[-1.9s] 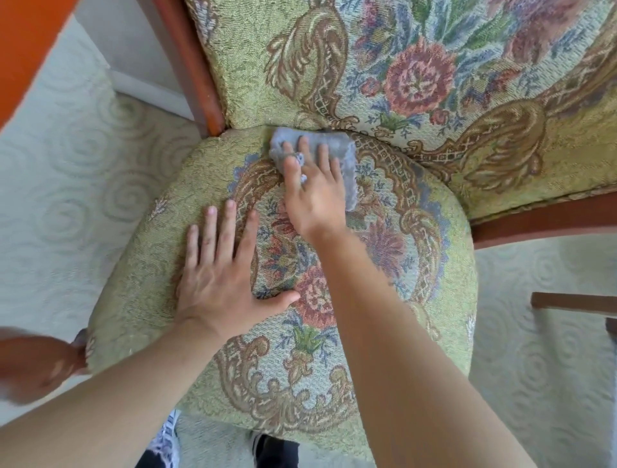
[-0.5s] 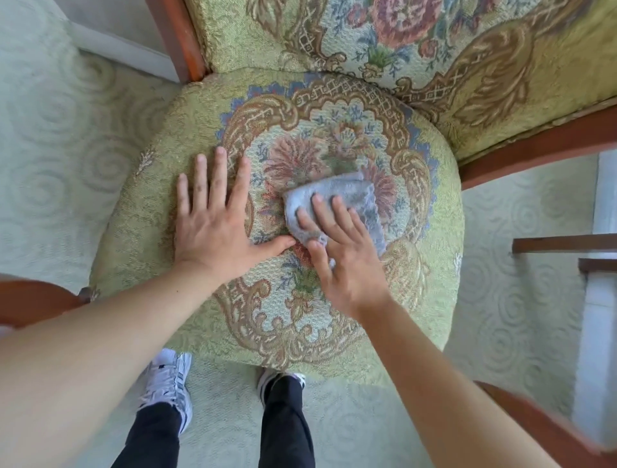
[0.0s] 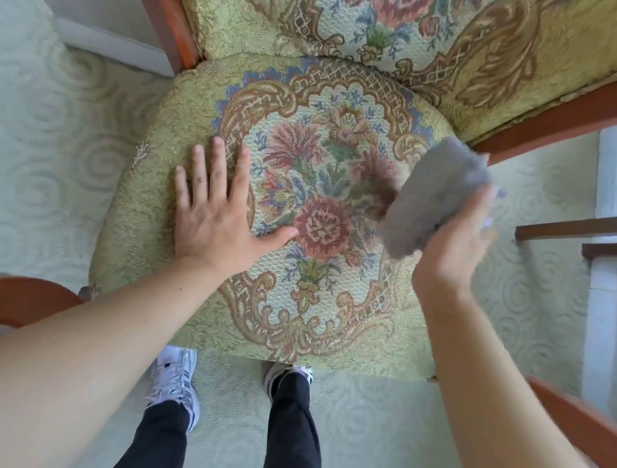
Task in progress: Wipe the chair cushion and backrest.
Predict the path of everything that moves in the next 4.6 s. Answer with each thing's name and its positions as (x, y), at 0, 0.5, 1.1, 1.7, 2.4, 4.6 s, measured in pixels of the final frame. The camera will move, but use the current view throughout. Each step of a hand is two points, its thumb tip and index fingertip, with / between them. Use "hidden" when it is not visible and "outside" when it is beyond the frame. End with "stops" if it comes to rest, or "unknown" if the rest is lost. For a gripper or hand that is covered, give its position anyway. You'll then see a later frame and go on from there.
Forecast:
gray cleaning rag: (436, 195) (367, 148) (475, 186) (383, 233) (380, 116) hidden
right hand: (486, 184)/(466, 178) (334, 158)/(339, 124) (544, 171)/(505, 167) (344, 248)/(354, 214) (361, 109)/(358, 109) unknown

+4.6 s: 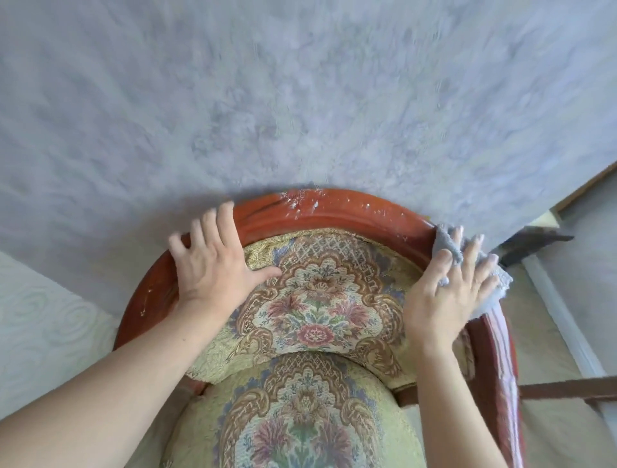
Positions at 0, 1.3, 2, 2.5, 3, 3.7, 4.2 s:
gray cleaning rag: (470, 272) (332, 201) (345, 257) (398, 269) (342, 237) (480, 280) (337, 210)
left hand: (282, 276)/(218, 210) (276, 260)/(219, 210) (275, 266)/(219, 208) (278, 270)/(219, 208) (278, 269)/(220, 208) (279, 271)/(222, 209) (274, 267)/(221, 207)
right hand: (460, 256)/(473, 229) (309, 225)/(314, 186) (310, 263)/(322, 231) (376, 288)/(393, 260) (359, 232)/(362, 210) (454, 261)/(469, 238) (310, 233)/(306, 196)

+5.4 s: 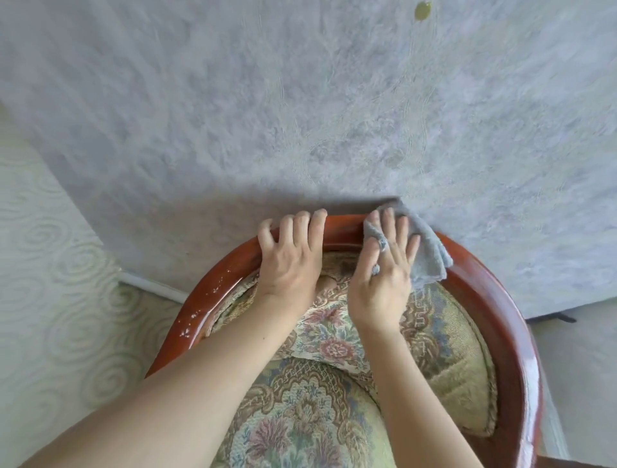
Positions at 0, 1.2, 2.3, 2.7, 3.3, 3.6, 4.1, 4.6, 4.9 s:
gray cleaning rag: (409, 246) (249, 433) outside outside outside outside (238, 283) (139, 421) (172, 345)
left hand: (332, 270)/(310, 210) outside outside outside outside outside outside outside outside
right hand: (376, 240)/(376, 214) (285, 400)/(259, 440) outside outside outside outside (248, 276)/(223, 296) (89, 456)/(78, 441) (137, 382)/(136, 352)

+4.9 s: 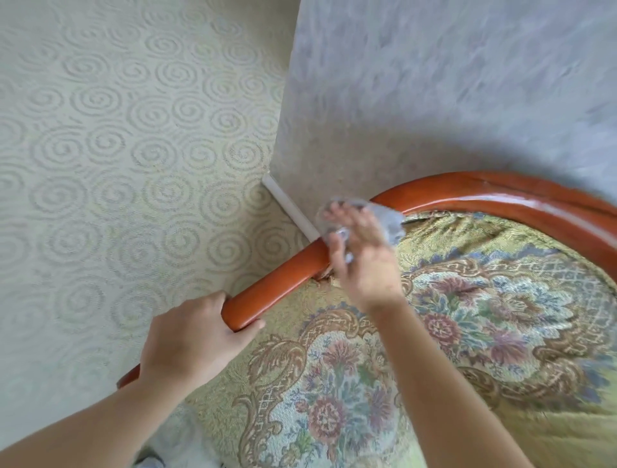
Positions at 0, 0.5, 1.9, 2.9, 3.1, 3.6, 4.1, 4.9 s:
gray cleaning rag: (361, 222) (418, 191) (434, 189) (454, 184) (455, 185) (303, 258) (550, 190) (572, 341)
left hand: (267, 318)/(230, 320) (266, 309)/(237, 314) (265, 315)/(237, 313) (265, 317)/(235, 318) (265, 316)/(234, 319) (266, 315)/(234, 322) (268, 319)/(240, 312) (548, 287)/(526, 231)
right hand: (332, 232)/(327, 215) (382, 185)/(372, 174) (408, 179)/(404, 173) (419, 173)/(418, 166) (418, 168)/(420, 168) (284, 256)/(287, 250) (550, 179)/(543, 165) outside/(577, 335)

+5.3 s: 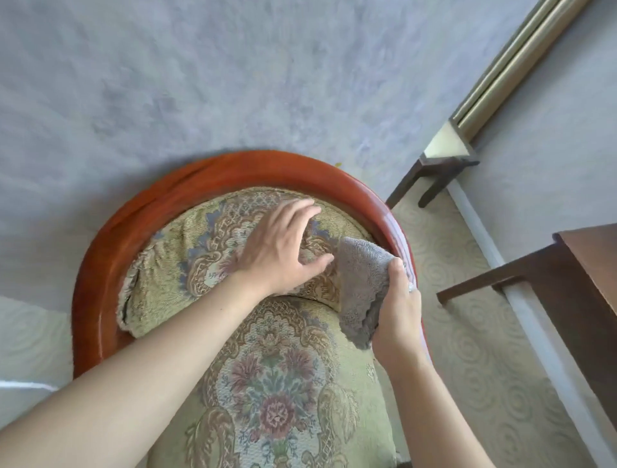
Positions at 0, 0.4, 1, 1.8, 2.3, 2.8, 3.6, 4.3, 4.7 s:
gray cleaning rag: (364, 285) (479, 293) (404, 232) (404, 231) (415, 282) (426, 331) (433, 344) (550, 447) outside
left hand: (332, 254)/(315, 208) (360, 237)/(383, 195) (380, 203)/(369, 200) (377, 212)/(364, 204) (383, 236)/(370, 208) (385, 238)/(371, 208) (381, 243)/(370, 203) (407, 352)/(432, 321) (417, 363)/(412, 323)
right hand: (393, 258)/(364, 267) (504, 294)/(460, 303) (382, 222)/(391, 203) (382, 232)/(395, 209) unknown

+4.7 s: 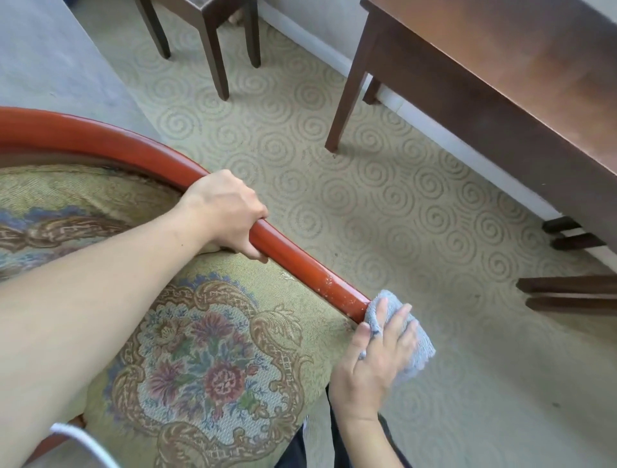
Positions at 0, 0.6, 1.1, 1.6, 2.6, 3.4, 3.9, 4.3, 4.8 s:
gray cleaning rag: (399, 333) (391, 327) (294, 261) (379, 323) (340, 291) (334, 281) (378, 323) (310, 261) (375, 315)
left hand: (273, 263)/(254, 222) (275, 265)/(255, 223) (259, 226)/(249, 217) (273, 266)/(253, 221) (273, 264)/(253, 221) (273, 262)/(254, 220) (275, 268)/(252, 223) (274, 259)/(253, 220) (274, 265)/(251, 222)
right hand: (368, 324)/(385, 300) (363, 328)/(376, 300) (239, 233)/(273, 210) (371, 311)/(381, 311) (319, 255)/(325, 275) (315, 261)/(316, 272) (390, 318)/(391, 333) (290, 248)/(296, 258) (386, 307)/(388, 316)

